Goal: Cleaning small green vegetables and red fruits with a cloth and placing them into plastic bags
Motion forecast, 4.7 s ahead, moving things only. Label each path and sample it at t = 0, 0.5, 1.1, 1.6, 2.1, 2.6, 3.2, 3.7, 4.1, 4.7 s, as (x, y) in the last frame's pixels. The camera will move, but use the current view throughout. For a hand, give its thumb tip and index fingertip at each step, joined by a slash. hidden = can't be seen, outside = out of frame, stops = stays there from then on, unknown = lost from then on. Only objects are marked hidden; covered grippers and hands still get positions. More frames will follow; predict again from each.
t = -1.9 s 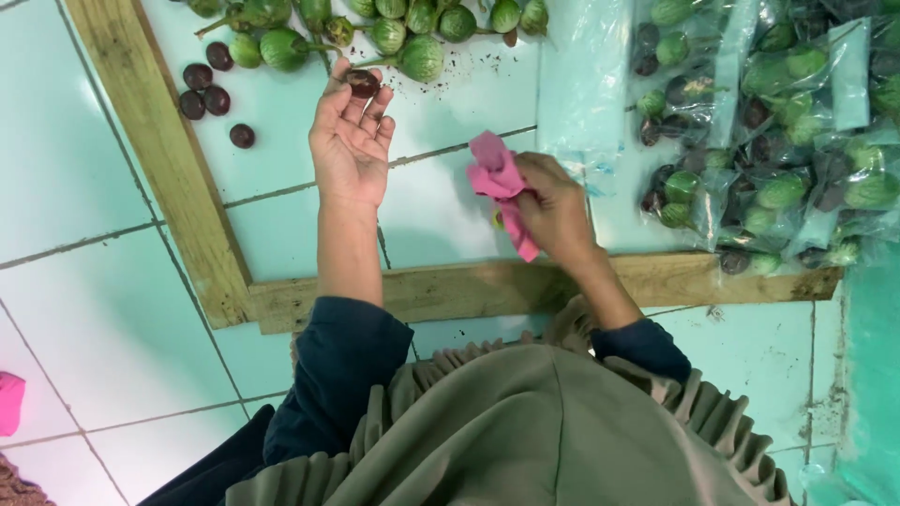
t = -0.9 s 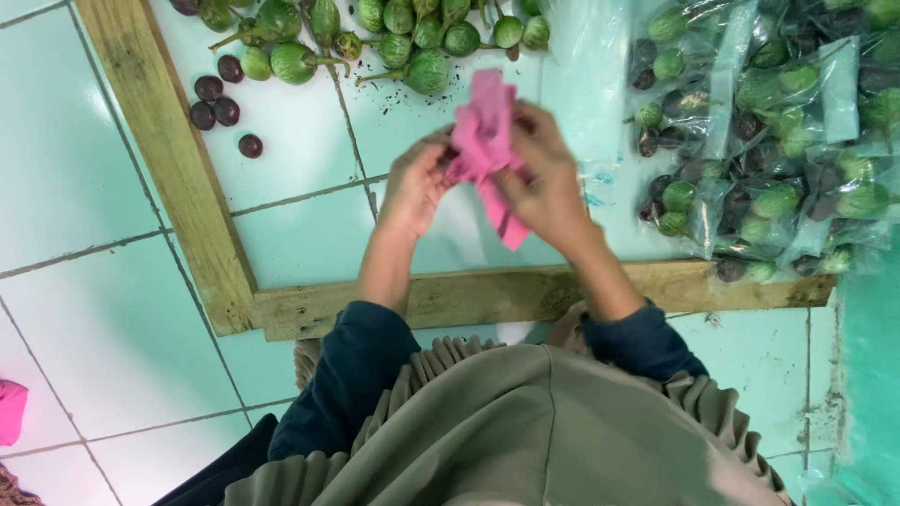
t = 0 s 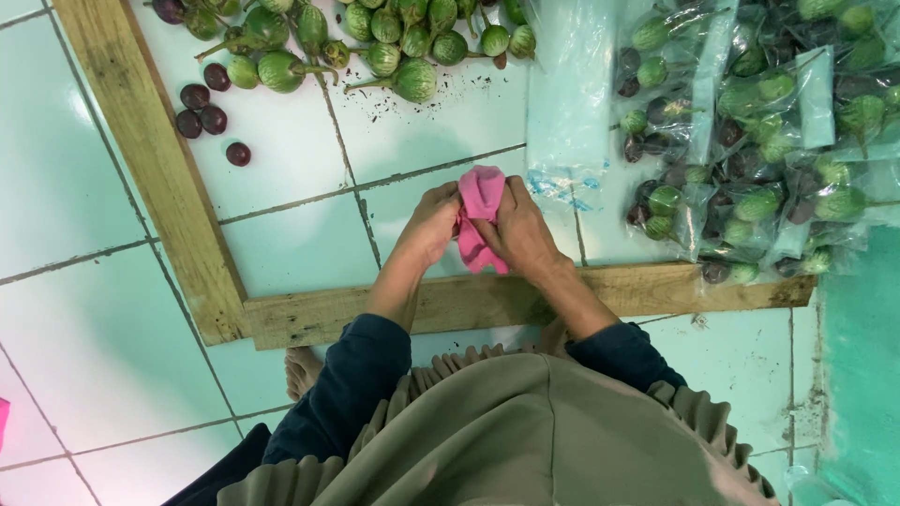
pink cloth: (480, 214) (487, 216) (519, 215) (491, 230) (512, 243) stops
dark red round fruit: hidden hidden (476, 190) (465, 182) (526, 191) (566, 195) (582, 188) (555, 156) (528, 158) (388, 200)
clear plastic bag: hidden hidden hidden hidden hidden (571, 59) (619, 33) (544, 90) (458, 184) (362, 252)
left hand: (470, 191)/(478, 196) (473, 188)/(477, 205) (470, 179)/(480, 181) (471, 185)/(467, 164) (532, 204)/(527, 161) (555, 41)/(520, 30) outside (475, 23)/(477, 16) (319, 165)/(323, 165) (326, 274)/(312, 182)
right hand: (468, 215)/(491, 192) (466, 221)/(495, 192) (504, 213)/(522, 193) (498, 237)/(503, 214) (529, 192)/(530, 174) (577, 188)/(564, 178) (591, 184)/(578, 173) (585, 115)/(534, 116) (608, 105)/(497, 117) (369, 235)/(384, 234)

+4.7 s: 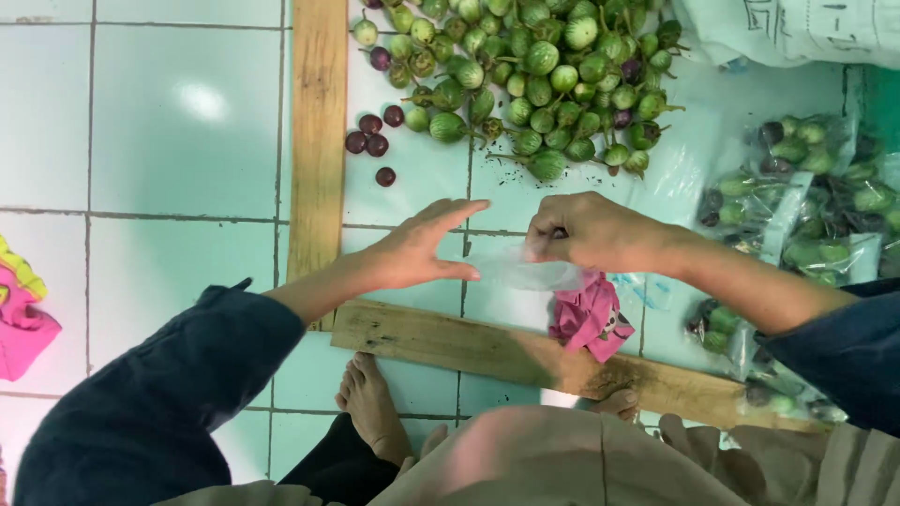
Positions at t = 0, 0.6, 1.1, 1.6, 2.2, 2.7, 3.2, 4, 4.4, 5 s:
pink cloth: (589, 315) (589, 315) (589, 315) (589, 315) (589, 315) (589, 315) (589, 315) (589, 315) (589, 315) (572, 289)
dark red round fruit: (557, 232) (548, 182) (527, 195) (514, 208) (501, 234) (518, 250) (516, 240) (511, 224) stops
clear plastic bag: (517, 267) (477, 225) (490, 207) (490, 222) (508, 245) (545, 231) (567, 197) (562, 132) (558, 154) (558, 154)
small green eggplant: (616, 155) (616, 155) (616, 155) (616, 155) (616, 155) (616, 155) (607, 154) (612, 189) (577, 229) hidden
left hand: (478, 277)/(488, 203) (462, 230)/(459, 227) (489, 223)/(482, 216) (516, 229)/(510, 225) (522, 252)/(526, 238) (542, 237)/(542, 239) (531, 194)/(548, 221) (540, 176)/(547, 141) (592, 252)/(594, 206) (555, 305)/(555, 290)
right hand: (531, 255)/(541, 258) (543, 188)/(520, 173) (520, 213)/(507, 168) (521, 209)/(498, 176) (537, 228)/(505, 206) (581, 202)/(577, 179) (623, 169)/(606, 147) (611, 188)/(628, 179) (608, 230)/(601, 228) (578, 301)/(575, 268)

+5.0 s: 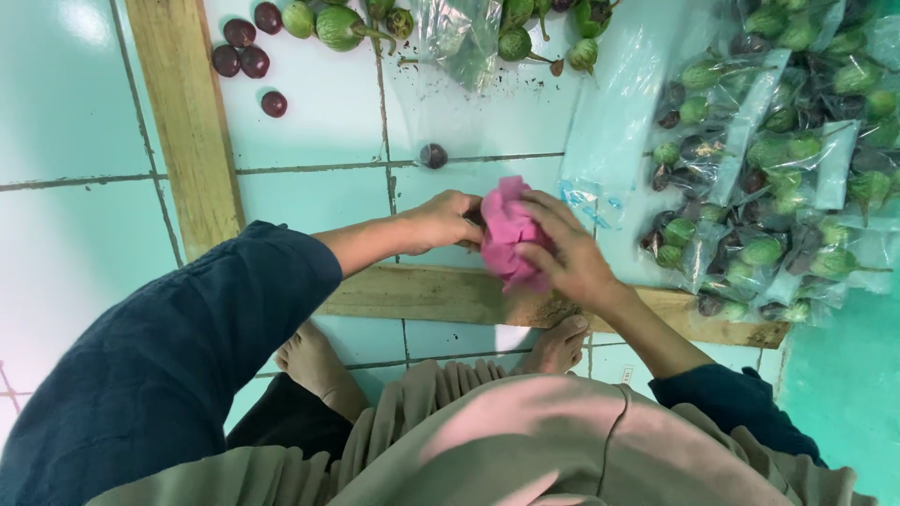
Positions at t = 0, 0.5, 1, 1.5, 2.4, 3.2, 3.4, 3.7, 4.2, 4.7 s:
pink cloth: (510, 232) (505, 238) (516, 238) (524, 255) (522, 242) (512, 253) (516, 262) stops
clear plastic bag: (447, 73) (447, 73) (447, 73) (447, 73) (447, 73) (447, 73) (447, 73) (447, 73) (442, 52) (438, 75)
small green eggplant: hidden hidden (505, 213) (492, 225) (503, 228) (441, 206) (464, 183) (488, 111) outside (484, 13)
left hand: (500, 245)/(501, 226) (500, 251)/(514, 233) (502, 210)/(511, 209) (499, 214)/(502, 204) (506, 234)/(501, 216) (456, 223)/(444, 200) (472, 201)/(465, 171) (502, 130)/(496, 97) outside (469, 13)/(464, 9)
right hand: (519, 245)/(515, 205) (501, 246)/(493, 236) (540, 230)/(529, 184) (537, 221)/(530, 219) (542, 214)/(542, 194) (518, 236)/(537, 211) (510, 200)/(518, 162) (509, 105)/(505, 97) outside outside

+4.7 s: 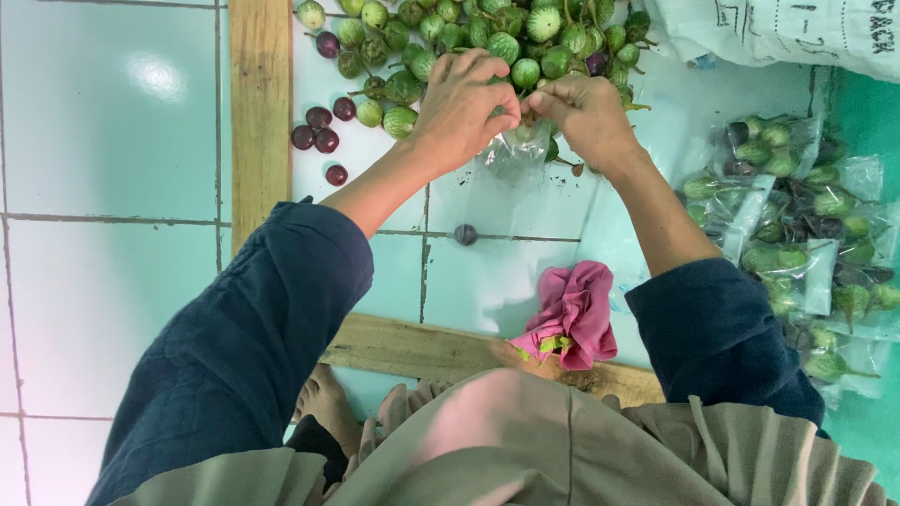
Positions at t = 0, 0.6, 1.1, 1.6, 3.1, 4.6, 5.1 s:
pink cloth: (571, 313) (571, 313) (571, 313) (571, 313) (571, 313) (536, 318) (519, 295)
dark red round fruit: (465, 235) hidden hidden (405, 242) (361, 205) stops
clear plastic bag: (495, 171) (439, 227) (433, 229) (389, 251) (383, 175) stops
small green eggplant: (526, 124) (483, 168) (439, 213) (411, 239) (386, 211) stops
small green eggplant: (601, 164) (601, 164) (594, 163) (587, 162) (546, 250) (513, 296) (514, 293)
left hand: (517, 125)/(513, 122) (448, 231)/(434, 235) (415, 232)/(406, 231) (336, 227)/(352, 247) (557, 253)/(552, 224) (528, 291)/(531, 270) (516, 273)/(525, 270)
right hand: (532, 97)/(525, 111) (598, 136)/(595, 131) (604, 170)/(600, 165) (592, 176)/(602, 148) (532, 272)/(551, 227) (515, 311)/(526, 282) (520, 310)/(519, 266)

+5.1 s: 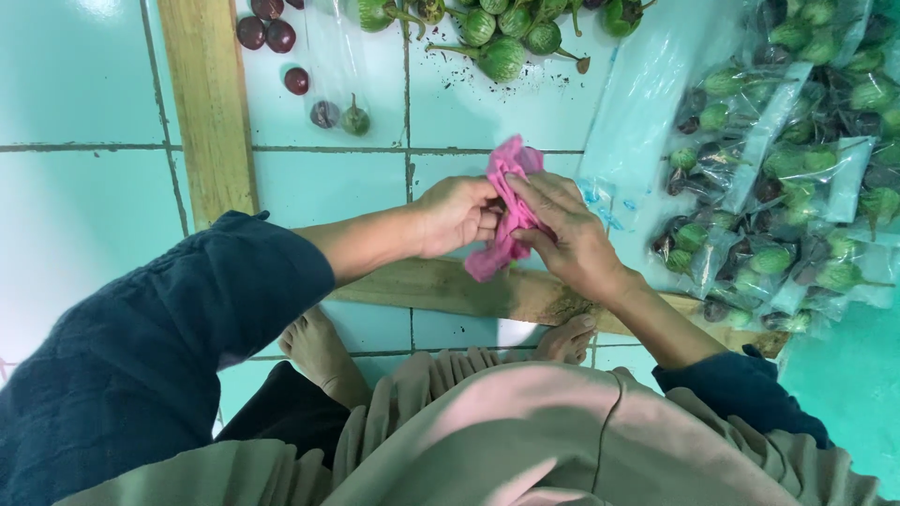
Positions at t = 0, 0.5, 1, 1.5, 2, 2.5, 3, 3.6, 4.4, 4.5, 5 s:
pink cloth: (509, 205) (526, 245) (519, 233) (529, 228) stops
dark red round fruit: (323, 114) (323, 114) (323, 114) (323, 114) (323, 114) (325, 126) (321, 135) hidden hidden hidden (330, 111)
clear plastic bag: (337, 63) (337, 63) (337, 63) (337, 63) (316, 94) (340, 45) (350, 118) (332, 118) (357, 54) stops
small green eggplant: (354, 121) (354, 121) (354, 121) (354, 121) (354, 121) (355, 136) (346, 151) (346, 153) (358, 132) stops
small green eggplant: (506, 210) (507, 207) (508, 203) (469, 163) (488, 136) (494, 182) (460, 37) hidden hidden hidden (354, 107)
small green eggplant: outside outside outside outside outside outside outside hidden hidden hidden (496, 156)
left hand: (508, 190)/(518, 188) (517, 215)/(525, 206) (521, 218)/(524, 203) (472, 179)/(481, 149) outside outside (412, 69)/(386, 67) (366, 108)/(354, 98) outside (406, 14)/outside (500, 173)/(508, 125)
right hand: (512, 228)/(511, 176) (532, 219)/(539, 196) (529, 215)/(524, 193) (519, 192)/(519, 149) (506, 140)/(501, 129) (512, 185)/(507, 174) (473, 32)/(476, 13) (361, 14)/(365, 27) (505, 31)/outside outside (508, 161)/(498, 139)

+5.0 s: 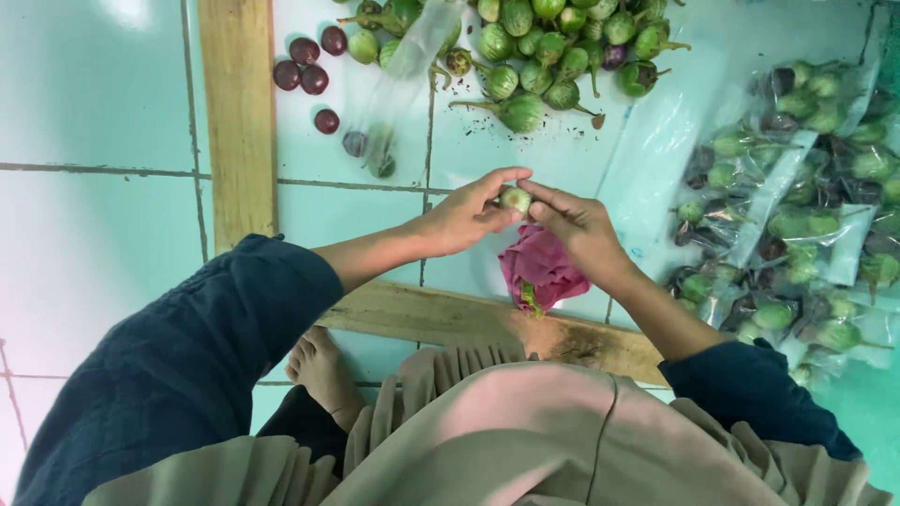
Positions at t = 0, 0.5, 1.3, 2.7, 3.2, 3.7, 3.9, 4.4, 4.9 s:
pink cloth: (541, 267) (540, 270) (510, 272) (535, 293) (687, 377) (685, 478) outside (405, 399) (462, 278)
small green eggplant: (515, 200) (493, 218) hidden (506, 263) (620, 382) (638, 421) outside (402, 338) (341, 262)
left hand: (519, 216)/(528, 171) (508, 228)/(506, 205) (498, 200)/(512, 197) (519, 206)/(517, 151) (599, 263)/(632, 201) (627, 287)/(683, 233) (625, 360)/(768, 249) (418, 285)/(395, 168) (389, 220)/(360, 152)
right hand: (527, 206)/(518, 184) (570, 248)/(557, 237) (522, 197)/(511, 206) (549, 208)/(557, 194) (740, 217)/(722, 173) (820, 314)/(751, 262) (683, 305)/(739, 267) (403, 280)/(428, 242) (503, 213)/(539, 191)

